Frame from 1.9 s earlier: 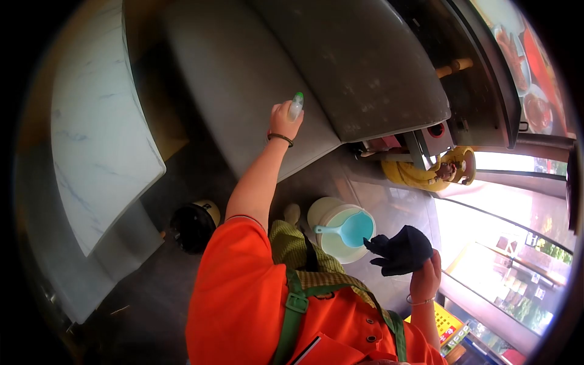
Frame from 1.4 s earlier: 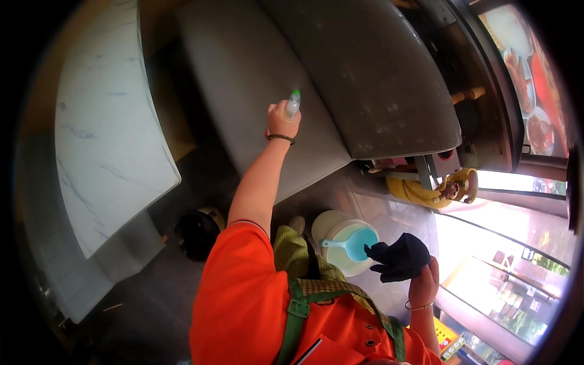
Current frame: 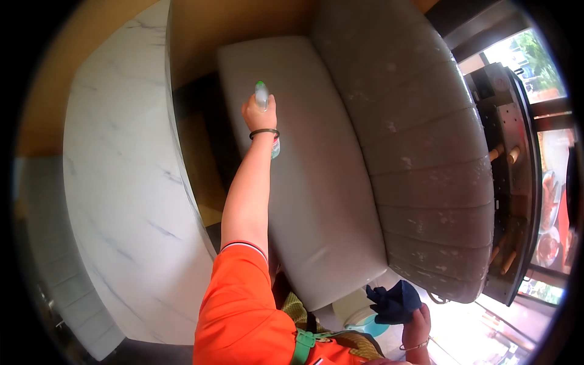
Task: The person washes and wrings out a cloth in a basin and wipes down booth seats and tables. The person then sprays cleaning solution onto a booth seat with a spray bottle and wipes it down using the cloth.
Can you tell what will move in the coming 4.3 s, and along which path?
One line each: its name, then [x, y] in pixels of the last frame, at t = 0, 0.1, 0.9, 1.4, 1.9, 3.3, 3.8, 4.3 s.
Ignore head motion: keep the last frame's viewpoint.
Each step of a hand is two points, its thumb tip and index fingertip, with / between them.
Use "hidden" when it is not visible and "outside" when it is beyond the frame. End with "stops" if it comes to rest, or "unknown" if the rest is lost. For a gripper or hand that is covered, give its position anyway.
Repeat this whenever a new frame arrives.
spray bottle with green nozzle: [264, 102] [256, 103] [253, 155] [278, 167] [274, 202] [327, 308] [345, 296] [360, 307]
dark blue cloth: [395, 302] [392, 302] [389, 336] [395, 347] [393, 360] [172, 275] stops
left hand: [269, 98]/[264, 100] [262, 99]/[257, 101] [261, 149]/[255, 149] [287, 165]/[279, 165] [283, 196]/[275, 196] [334, 317]/[320, 295] [319, 312]/[307, 288] [273, 329]/[273, 322]
right hand: [417, 308]/[414, 303] [416, 308]/[413, 302] [411, 330]/[410, 322] [415, 340]/[413, 333] [411, 351]/[409, 346] [315, 313]/[322, 298] [346, 279]/[349, 271] [365, 286]/[366, 282]

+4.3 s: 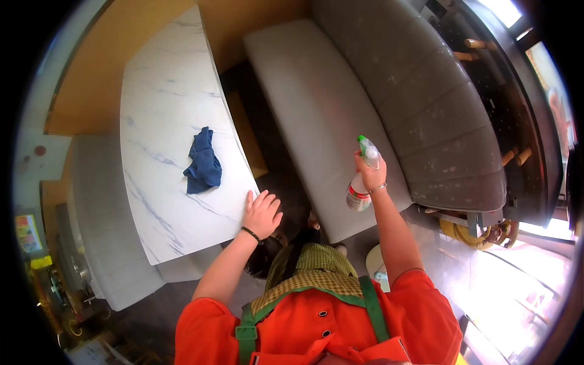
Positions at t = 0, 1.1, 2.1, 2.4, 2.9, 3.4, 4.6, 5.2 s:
spray bottle with green nozzle: [360, 185] [374, 248] [400, 241] [403, 259] [404, 273] [393, 281] [341, 307] [323, 289]
left hand: [279, 212]/[279, 200] [273, 213]/[275, 207] [273, 212]/[275, 206] [272, 211]/[275, 205] [271, 210]/[275, 205] [271, 209]/[275, 204] [345, 309]/[345, 292] [330, 287]/[325, 284]
right hand: [358, 155]/[361, 155] [370, 226]/[373, 225] [404, 219]/[406, 217] [412, 242]/[413, 241] [413, 257]/[413, 257] [397, 264]/[398, 264] [344, 319]/[360, 305] [367, 347]/[368, 340]

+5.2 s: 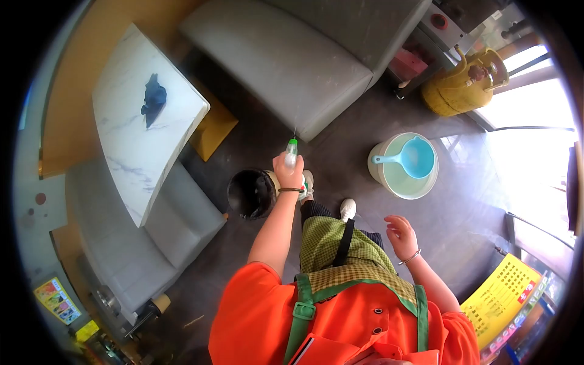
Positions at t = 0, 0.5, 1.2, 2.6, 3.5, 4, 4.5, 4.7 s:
spray bottle with green nozzle: [292, 162] [292, 166] [275, 159] [281, 139] [216, 116] [318, 144] [331, 140] [322, 153]
left hand: [299, 157]/[292, 155] [298, 162]/[293, 161] [264, 134]/[262, 137] [268, 110]/[264, 114] [229, 102]/[213, 97] [324, 144]/[319, 140] [338, 139]/[332, 138] [325, 124]/[317, 125]
right hand: [389, 232]/[387, 220] [392, 232]/[389, 223] [379, 225]/[374, 217] [386, 220]/[382, 213] [367, 205]/[363, 197] [391, 231]/[388, 223] [405, 245]/[404, 237] [406, 244]/[405, 236]

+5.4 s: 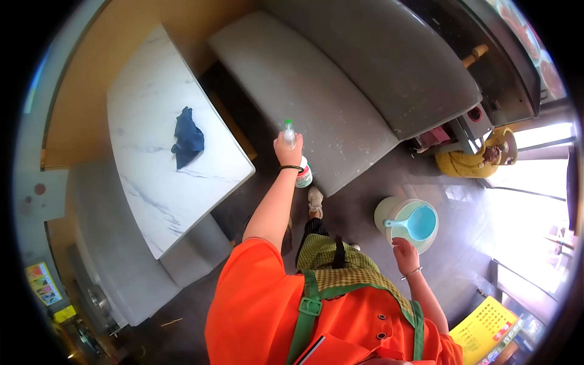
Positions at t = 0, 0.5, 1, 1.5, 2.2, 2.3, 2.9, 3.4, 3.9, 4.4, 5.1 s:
spray bottle with green nozzle: [301, 166] [291, 141] [320, 136] [320, 79] [260, 58] [245, 56] [250, 66] [283, 96] [359, 176] [381, 205] [184, 325]
left hand: [299, 135]/[292, 137] [295, 136]/[290, 136] [331, 134]/[314, 126] [266, 127]/[257, 112] [198, 135]/[196, 128] [194, 139]/[192, 134] [186, 151]/[184, 146] [194, 168]/[192, 162] [244, 256]/[242, 249] [243, 309]/[237, 303] [194, 323]/[182, 315]
right hand: [397, 248]/[396, 241] [383, 211]/[380, 203] [328, 157]/[329, 124] [301, 51]/[307, 53] [236, 41]/[242, 40] [221, 40]/[227, 39] [223, 54]/[229, 51] [248, 87]/[254, 80] [321, 159]/[324, 150] [355, 185]/[362, 171] [193, 343]/[170, 331]

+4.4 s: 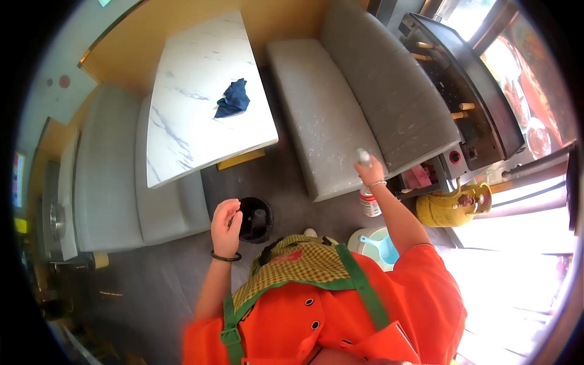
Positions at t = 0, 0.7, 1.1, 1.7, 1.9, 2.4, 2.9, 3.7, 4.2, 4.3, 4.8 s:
spray bottle with green nozzle: [367, 192] [159, 233] [156, 168] [163, 145] stops
dark blue cloth: [233, 99] [233, 99] [233, 99] [232, 100] [233, 111] [176, 227] [218, 280] outside outside outside [318, 313]
left hand: [240, 215]/[238, 206] [170, 234]/[162, 222] [157, 168]/[151, 163] [165, 149]/[152, 145] [168, 167]/[160, 162] [169, 241]/[161, 231] [203, 287]/[195, 282] outside outside outside [284, 358]/[267, 349]
right hand: [352, 165]/[359, 160] [160, 250]/[146, 225] [231, 126]/[232, 112] [241, 88]/[241, 89] [231, 86]/[231, 87] [175, 223]/[172, 222] [189, 283]/[190, 284] outside outside outside [300, 331]/[296, 332]

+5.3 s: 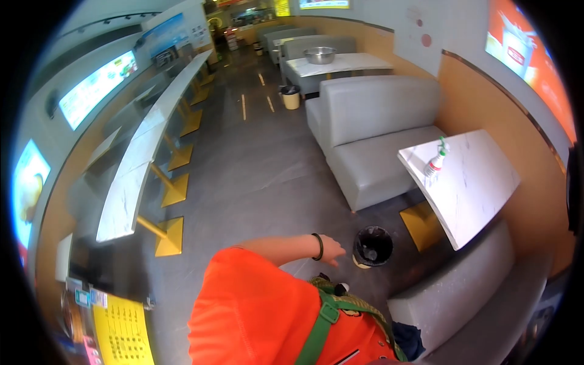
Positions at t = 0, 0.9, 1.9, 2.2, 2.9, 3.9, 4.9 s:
dark blue cloth: [407, 339] outside outside [510, 346] [498, 349] [527, 311] [539, 279]
left hand: [334, 267]/[342, 254] [435, 257]/[441, 254] [481, 278]/[484, 276] [483, 282]/[484, 279] [482, 246]/[489, 241] [475, 241]/[484, 228] [487, 230]/[492, 219]
right hand: [417, 322]/[415, 329] outside outside [512, 337]/[514, 339] [490, 355]/[499, 347] [526, 308]/[537, 303] [541, 276]/[549, 271]

